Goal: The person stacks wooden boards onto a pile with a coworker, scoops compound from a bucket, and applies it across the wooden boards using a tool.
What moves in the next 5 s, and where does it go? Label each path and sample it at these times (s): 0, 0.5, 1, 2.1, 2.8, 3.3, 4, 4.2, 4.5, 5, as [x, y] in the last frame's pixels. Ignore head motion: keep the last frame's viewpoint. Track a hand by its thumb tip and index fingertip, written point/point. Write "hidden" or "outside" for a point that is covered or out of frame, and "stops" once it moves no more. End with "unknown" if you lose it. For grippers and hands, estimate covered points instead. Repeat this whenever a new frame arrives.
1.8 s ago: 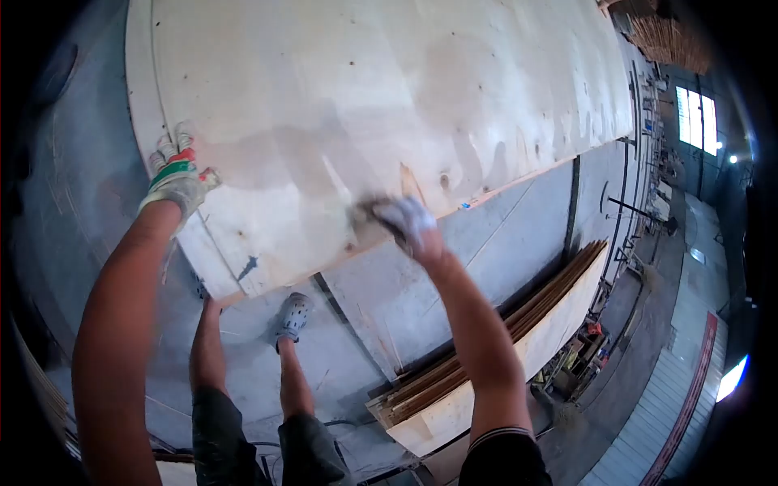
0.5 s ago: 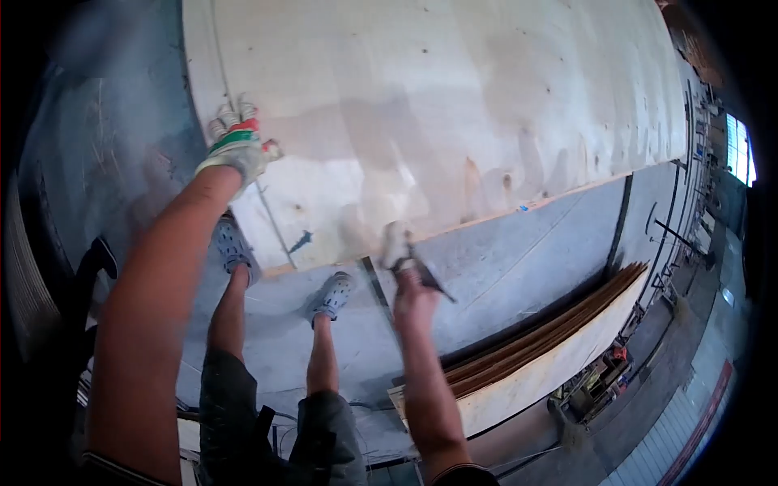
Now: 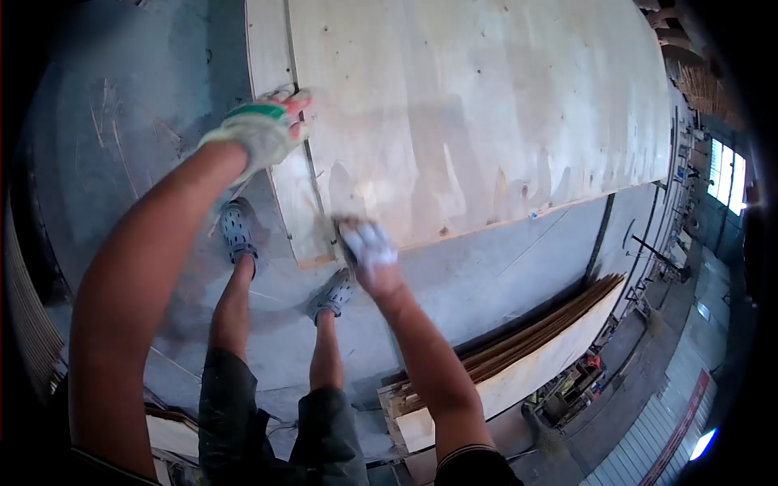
putty scraper: [346, 239] [359, 155] [279, 258] hidden hidden hidden hidden hidden hidden hidden
left hand: [294, 135]/[296, 102] [175, 314]/[171, 305] [124, 278]/[126, 275] unknown
right hand: [350, 242]/[345, 221] [350, 166]/[352, 164] [251, 262]/[254, 253] unknown

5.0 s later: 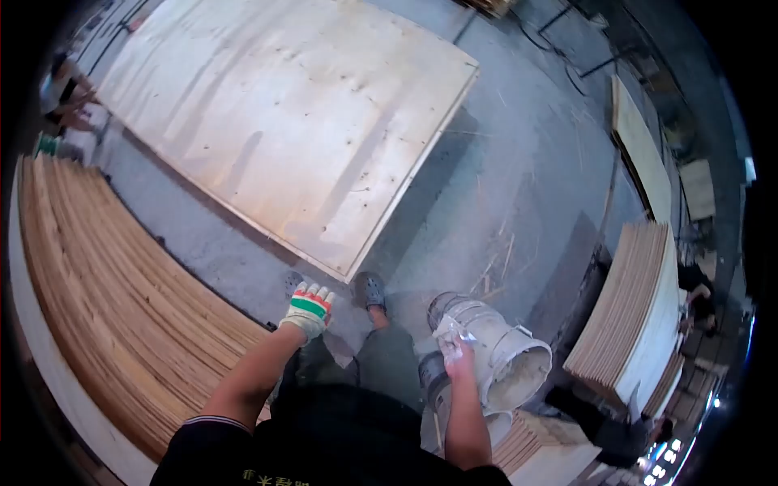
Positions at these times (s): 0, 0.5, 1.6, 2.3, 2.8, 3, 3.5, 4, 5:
putty scraper: [452, 333] [414, 375] [386, 337] [393, 285] [330, 308] [304, 336] [351, 300] [212, 326] hidden
plywood sheet with putty streaks: [280, 109] [310, 117] [310, 114] [209, 120] stops
plywood sheet with dark knots: [43, 364] [43, 364] [43, 364] [43, 364] [43, 364] [43, 364] [86, 448] [97, 390] hidden
left hand: [330, 316]/[331, 297] [344, 264]/[354, 260] [344, 265]/[352, 263] [306, 290]/[301, 282] [264, 452]/[262, 440] outside/[235, 484] outside/[213, 482] [242, 442]/[257, 440] unknown
right hand: [454, 339]/[454, 331] [409, 383]/[415, 379] [386, 345]/[389, 338] [390, 292]/[386, 283] [326, 312]/[317, 302] [304, 335]/[303, 335] [348, 296]/[339, 295] [217, 334]/[228, 342] unknown

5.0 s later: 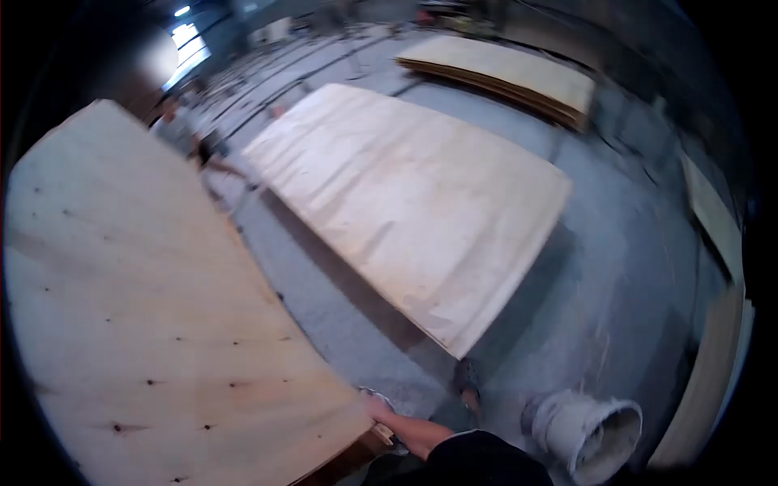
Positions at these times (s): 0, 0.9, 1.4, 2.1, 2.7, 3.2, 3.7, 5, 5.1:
putty scraper: hidden hidden [532, 436] [523, 473] [606, 463] [571, 460] outside [116, 477] [116, 478]
plywood sheet with dark knots: hidden [446, 198] [439, 211] [435, 241] [450, 232] [450, 232] [450, 232] hidden hidden

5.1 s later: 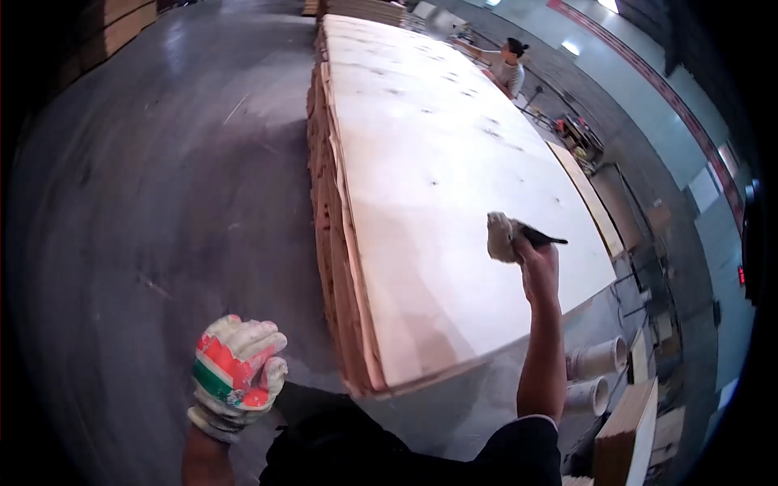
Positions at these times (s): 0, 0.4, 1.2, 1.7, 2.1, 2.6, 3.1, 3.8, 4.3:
putty scraper: [514, 237] [423, 180] [512, 117] [501, 146] [360, 117] [351, 111] [392, 80] [353, 33] [441, 69]
left hand: [277, 359]/[279, 346] [206, 224]/[212, 220] [371, 65]/[373, 57] [375, 62]/[378, 55] [365, 61]/[370, 55] [358, 59]/[366, 54] [342, 25]/[350, 22] [353, 29]/[359, 26] [329, 40]/[334, 39]
right hand: [518, 234]/[511, 225] [423, 178]/[422, 174] [508, 113]/[512, 121] [502, 144]/[505, 147] [365, 115]/[373, 116] [353, 109]/[358, 110] [392, 77]/[393, 82] [354, 29]/[356, 35] [444, 66]/[445, 70]

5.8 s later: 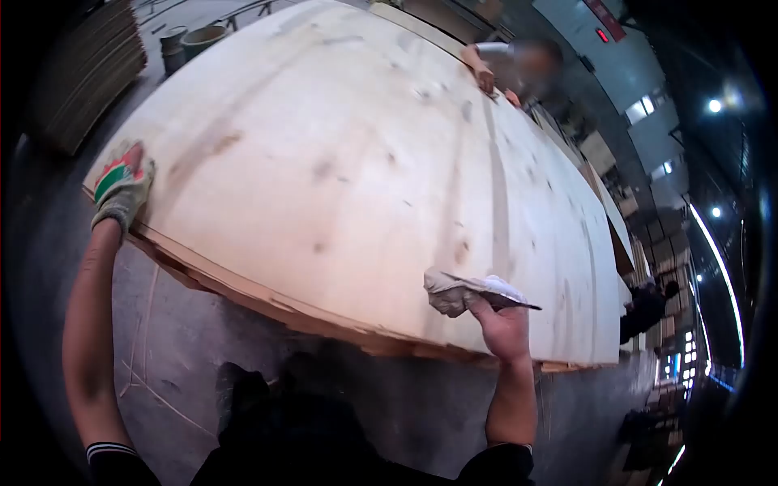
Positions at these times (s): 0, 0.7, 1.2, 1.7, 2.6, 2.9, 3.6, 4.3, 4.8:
putty scraper: [468, 292] [274, 20] [292, 36] [166, 150] [202, 94] [148, 127] [281, 3] outside outside
left hand: [149, 160]/[141, 140] [106, 166]/[108, 139] [117, 157]/[121, 140] [113, 138]/[120, 141] [108, 158]/[121, 153] [127, 106]/[139, 108] [229, 27]/[233, 31] outside [260, 7]/[257, 10]
right hand: [469, 298]/[465, 290] [274, 18]/[280, 22] [291, 34]/[295, 35] [162, 147]/[178, 149] [195, 93]/[206, 102] [148, 121]/[160, 124] outside/[290, 1] outside outside

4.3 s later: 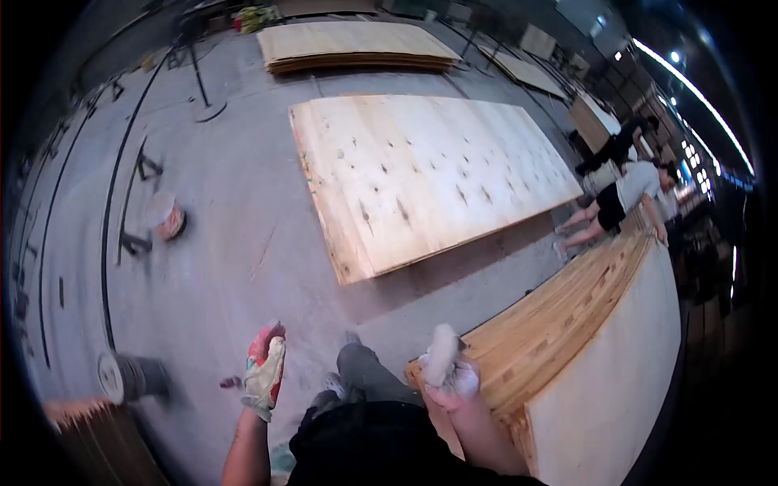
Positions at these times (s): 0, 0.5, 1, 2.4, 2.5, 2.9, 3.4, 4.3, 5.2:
putty scraper: [444, 352] [360, 150] [303, 79] [284, 53] [288, 57] [307, 60] [387, 123] [410, 134] [381, 98]
left hand: [273, 341]/[274, 329] [175, 280]/[178, 287] [162, 210]/[166, 215] [325, 36]/[324, 39] [336, 39]/[336, 43] [368, 61]/[370, 65] [431, 115]/[441, 117] [430, 123]/[443, 124] [429, 123]/[440, 129]
right hand: [460, 346]/[445, 337] [368, 148]/[360, 144] [308, 75]/[309, 74] [282, 53]/[286, 55] [286, 57]/[290, 60] [306, 60]/[307, 63] [385, 119]/[384, 124] [406, 132]/[409, 133] [378, 93]/[378, 96]

